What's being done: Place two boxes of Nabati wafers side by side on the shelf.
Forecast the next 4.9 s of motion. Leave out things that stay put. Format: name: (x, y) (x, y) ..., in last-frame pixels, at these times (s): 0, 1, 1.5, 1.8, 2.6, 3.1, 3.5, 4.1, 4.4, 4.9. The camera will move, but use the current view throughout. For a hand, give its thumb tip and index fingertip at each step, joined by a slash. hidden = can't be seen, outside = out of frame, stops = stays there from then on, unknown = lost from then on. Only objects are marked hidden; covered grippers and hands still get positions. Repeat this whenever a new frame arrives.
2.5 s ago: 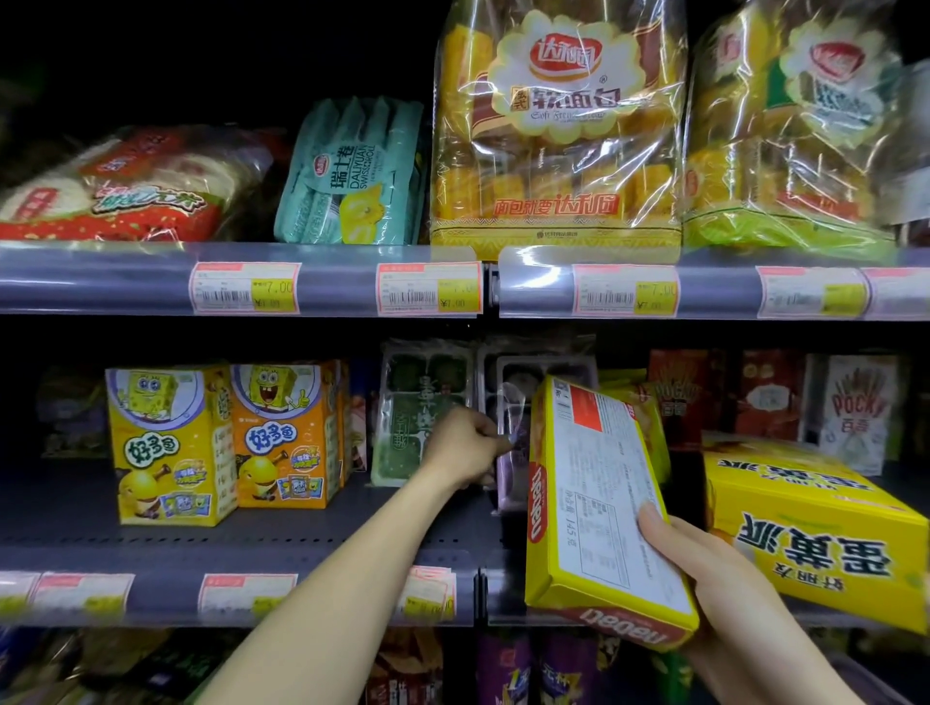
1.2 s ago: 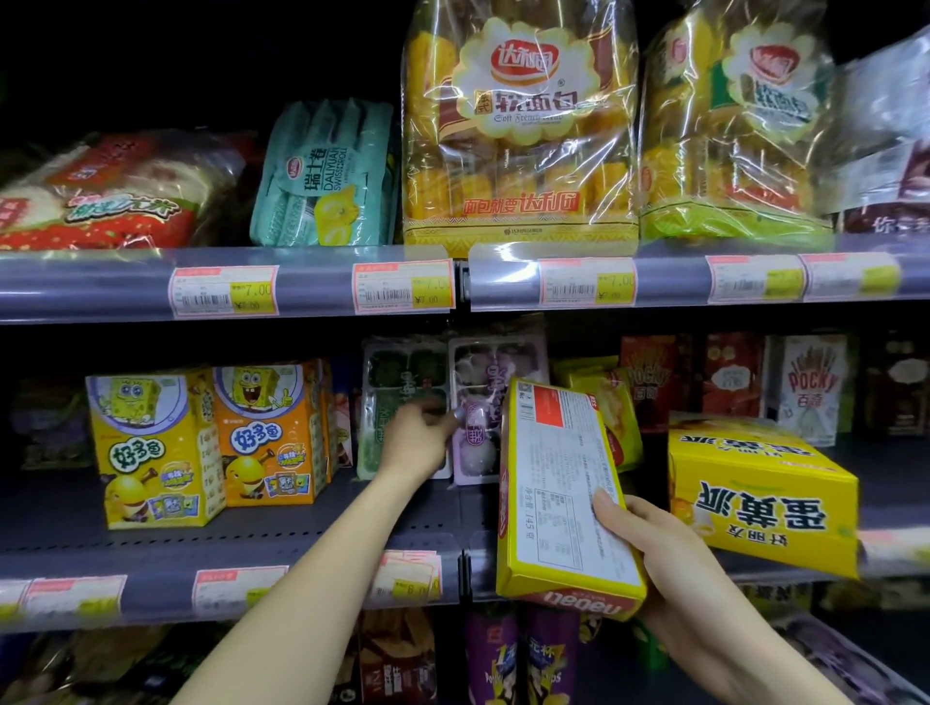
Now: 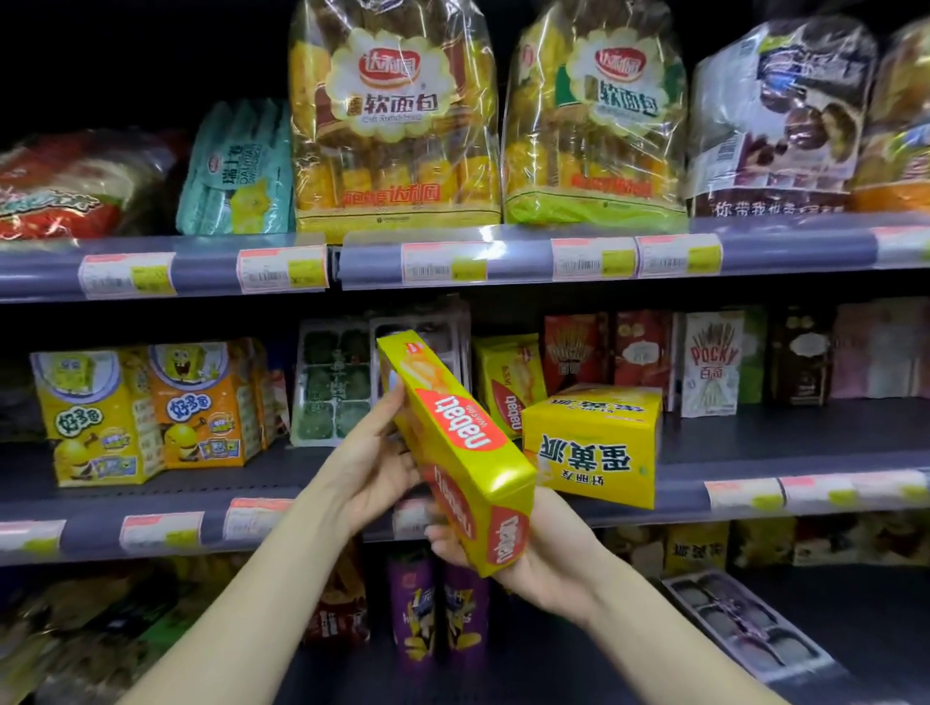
yellow Nabati wafer box: (458, 448) (453, 448) (489, 453) (534, 469) (662, 580) (782, 686) (785, 674) (759, 679) (768, 679) (756, 676)
yellow egg yolk pie box: (596, 440) (634, 427) (659, 431) (698, 440) outside (887, 615) (866, 616) (834, 619) (811, 609) (793, 604)
left hand: (413, 382)/(440, 407) (454, 373)/(445, 374) (492, 376)/(481, 380) (535, 392)/(521, 393) (688, 497)/(654, 468) (812, 609)/(735, 567) (825, 606)/(723, 570) (775, 602)/(707, 575) (783, 609)/(710, 576) (779, 613)/(699, 579)
right hand: (470, 472)/(431, 488) (620, 376)/(666, 400) (684, 404)/(693, 421) (807, 426)/(786, 424) outside outside (926, 555)/(910, 557) (901, 563)/(895, 570) (889, 559)/(876, 559) (869, 560)/(855, 566)

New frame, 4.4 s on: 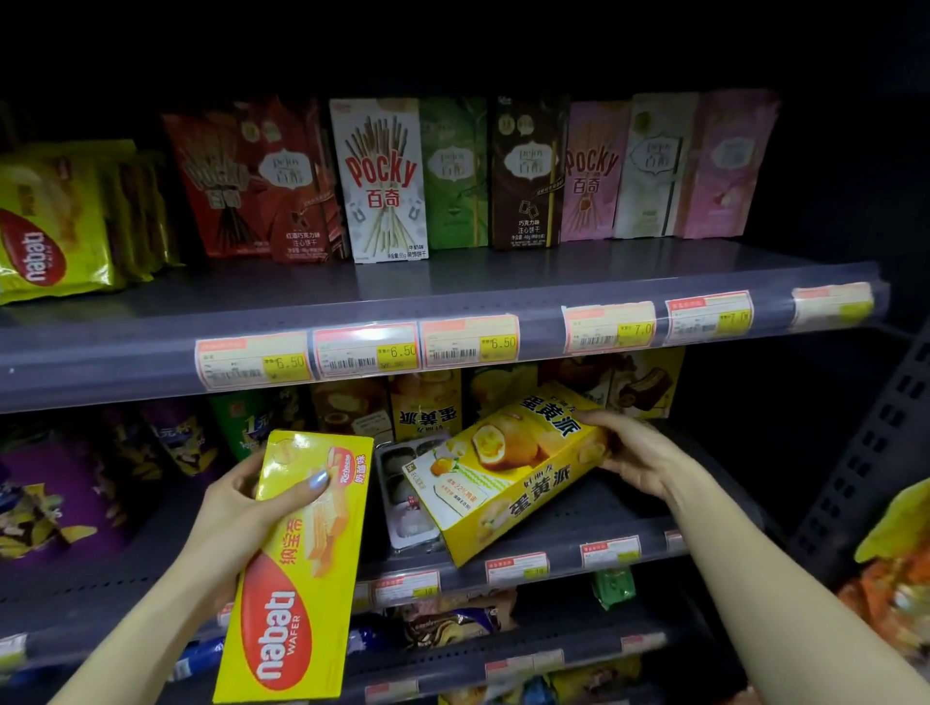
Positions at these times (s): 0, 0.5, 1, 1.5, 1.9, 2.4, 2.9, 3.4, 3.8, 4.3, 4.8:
yellow Nabati wafer box: (295, 567) (280, 566) (271, 574) (242, 588) (228, 588) (206, 599) (170, 607) (180, 588) (200, 556) (216, 531) (160, 543)
yellow egg yolk pie box: (507, 470) (495, 465) (510, 461) (544, 441) (453, 458) (467, 447) (436, 445) (429, 428) (430, 416) (429, 415) (402, 421)
purple mochi tray: (410, 494) (410, 494) (410, 494) (410, 494) (410, 494) (410, 494) (410, 494) (410, 494) (410, 494) (410, 494) (321, 501)
left hand: (326, 492)/(314, 453) (308, 498)/(300, 457) (309, 493)/(293, 463) (272, 524)/(269, 474) (266, 498)/(251, 472) (231, 536)/(238, 481) (184, 551)/(205, 478) (195, 523)/(206, 459) (219, 481)/(216, 439) (229, 451)/(218, 423) (167, 464)/(160, 437)
right hand: (573, 419)/(572, 418) (553, 420)/(558, 426) (574, 409)/(563, 419) (602, 387)/(605, 401) (476, 429)/(497, 429) (499, 417)/(511, 406) (454, 403)/(476, 368) (442, 402)/(466, 352) (445, 383)/(460, 348) (451, 373)/(468, 360) (315, 487)/(348, 498)

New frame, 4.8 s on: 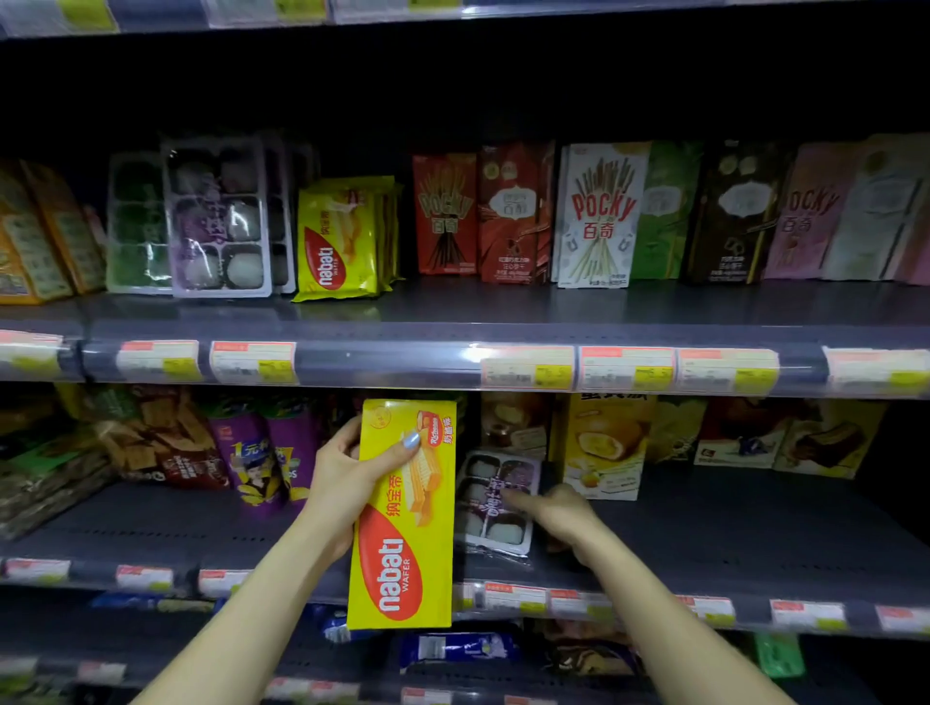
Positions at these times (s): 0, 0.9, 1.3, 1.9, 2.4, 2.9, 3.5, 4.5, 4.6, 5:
yellow Nabati wafer box: (404, 513) (309, 523) (248, 541) outside outside outside outside outside outside outside
purple mochi tray: (497, 503) (490, 493) (443, 526) (163, 547) (107, 260) (198, 220) (220, 226) stops
left hand: (416, 446)/(402, 422) (332, 453)/(329, 429) (267, 460)/(267, 434) outside/(35, 428) outside outside outside outside outside outside
right hand: (502, 488)/(527, 504) (511, 509)/(516, 496) (470, 552)/(451, 525) (150, 567)/(185, 495) (133, 300)/(136, 264) (217, 252)/(250, 210) (238, 243)/(273, 215) outside/(102, 507) outside/(110, 518) (56, 578)/(114, 518)

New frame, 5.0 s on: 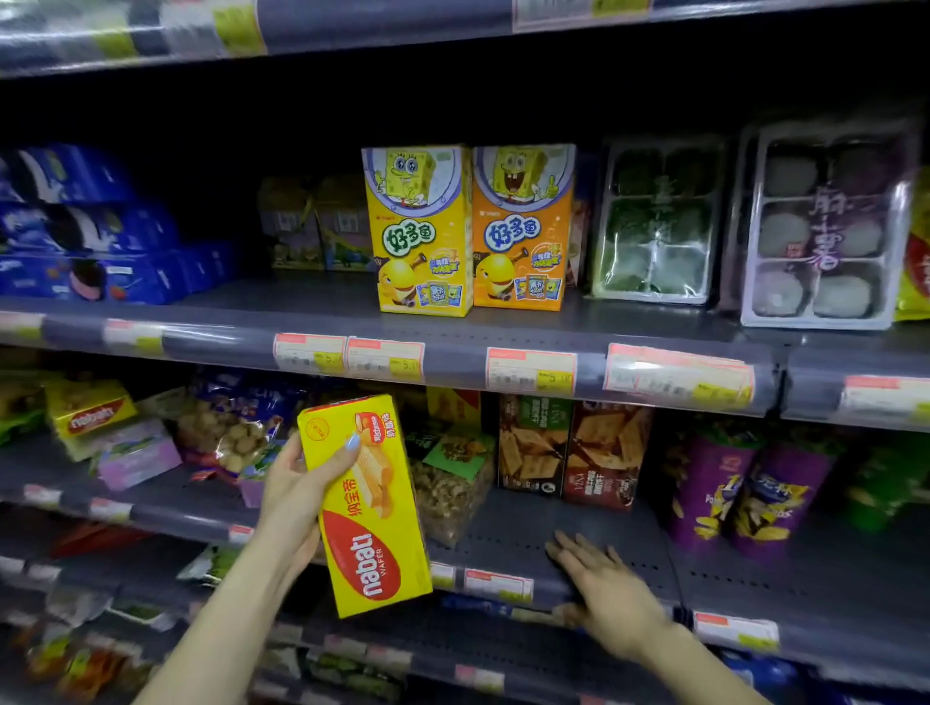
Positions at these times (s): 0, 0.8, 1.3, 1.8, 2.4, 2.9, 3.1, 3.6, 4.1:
yellow Nabati wafer box: (365, 504) (359, 482) (452, 479) (502, 463) (543, 464) (532, 464) (531, 469) (570, 507) (569, 534)
left hand: (368, 446)/(350, 429) (366, 421)/(363, 410) (456, 413)/(437, 406) (500, 427)/(478, 407) (537, 463)/(526, 415) (525, 460)/(513, 422) (523, 465)/(507, 435) (527, 513)/(525, 511) (506, 545)/(497, 527)
right hand: (542, 600)/(545, 534) (547, 601)/(547, 532) (553, 597)/(547, 529) (557, 597)/(547, 531) (560, 598)/(549, 533) (543, 592)/(552, 540) (561, 536)/(601, 530) (628, 581)/(636, 485) (631, 582)/(625, 498)

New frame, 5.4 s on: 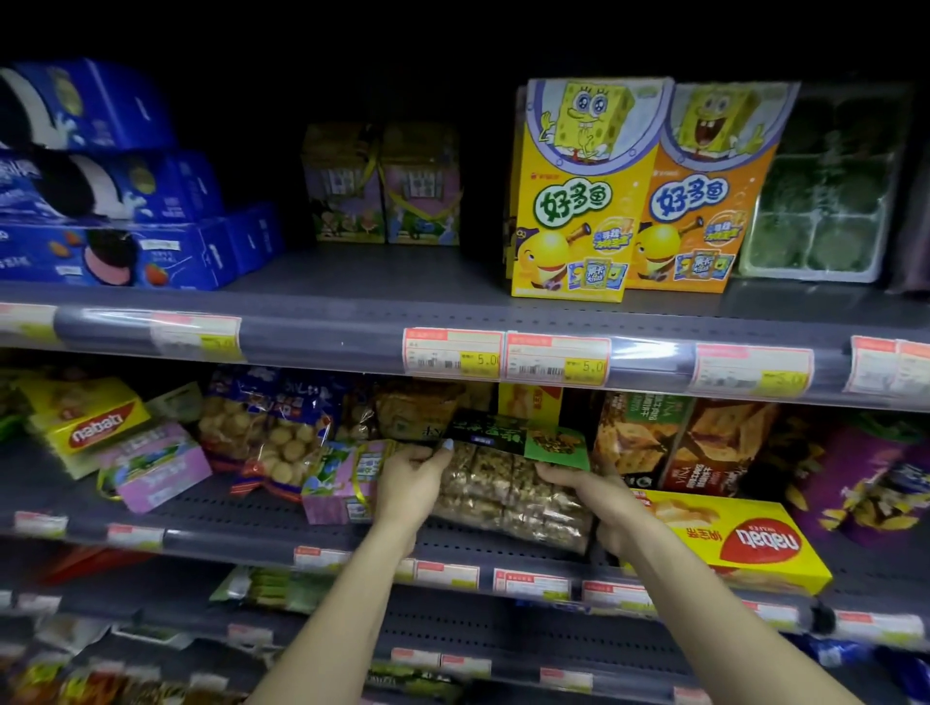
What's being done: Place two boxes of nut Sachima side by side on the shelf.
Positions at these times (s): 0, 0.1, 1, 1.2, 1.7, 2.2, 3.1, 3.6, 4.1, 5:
green nut Sachima box: (511, 480) (504, 480) (489, 503) (502, 493) (517, 495) (416, 491) hidden hidden hidden hidden
yellow Nabati wafer box: (83, 413) (83, 413) (83, 413) (83, 413) (83, 413) (83, 413) hidden hidden (179, 424) (179, 424)
left hand: (448, 440)/(439, 451) (441, 433)/(441, 446) (408, 521)/(409, 527) (440, 537)/(435, 537) (425, 460)/(429, 468) (357, 499)/(366, 498) unknown
right hand: (537, 466)/(576, 443) (531, 469)/(565, 447) (582, 469)/(582, 442) (530, 517)/(546, 495) (565, 474)/(546, 463) (478, 484)/(469, 484) unknown

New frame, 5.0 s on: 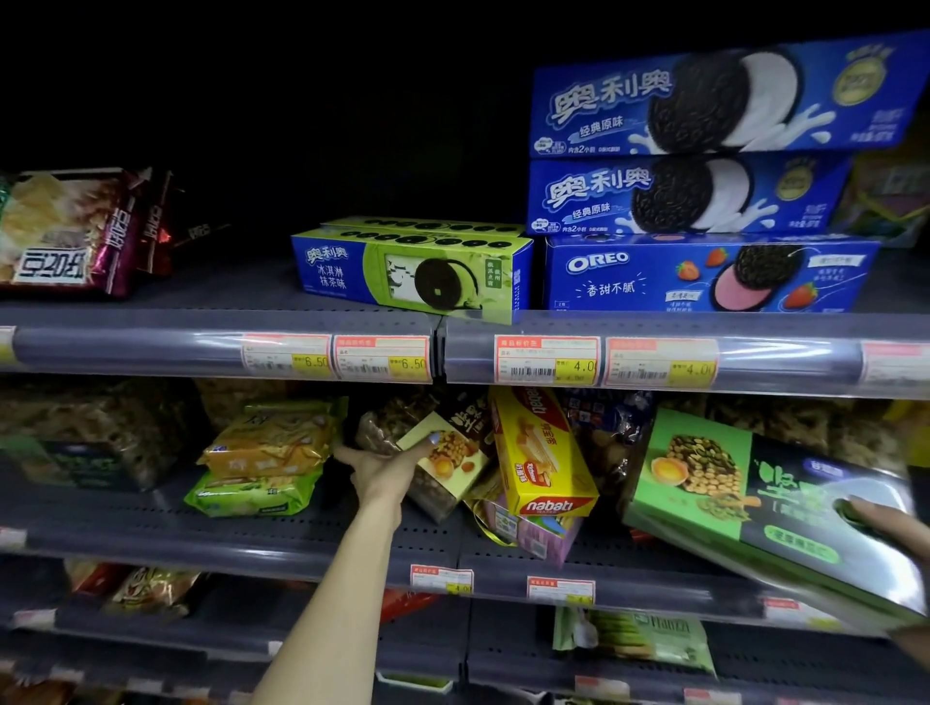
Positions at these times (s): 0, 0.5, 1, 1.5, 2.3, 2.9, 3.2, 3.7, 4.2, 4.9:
green nut Sachima box: hidden hidden (736, 498) (732, 500) (770, 549) (585, 632) (315, 649) (55, 552) outside outside
brown nut Sachima box: hidden hidden (382, 429) (367, 432) (382, 494) (222, 618) outside outside outside outside

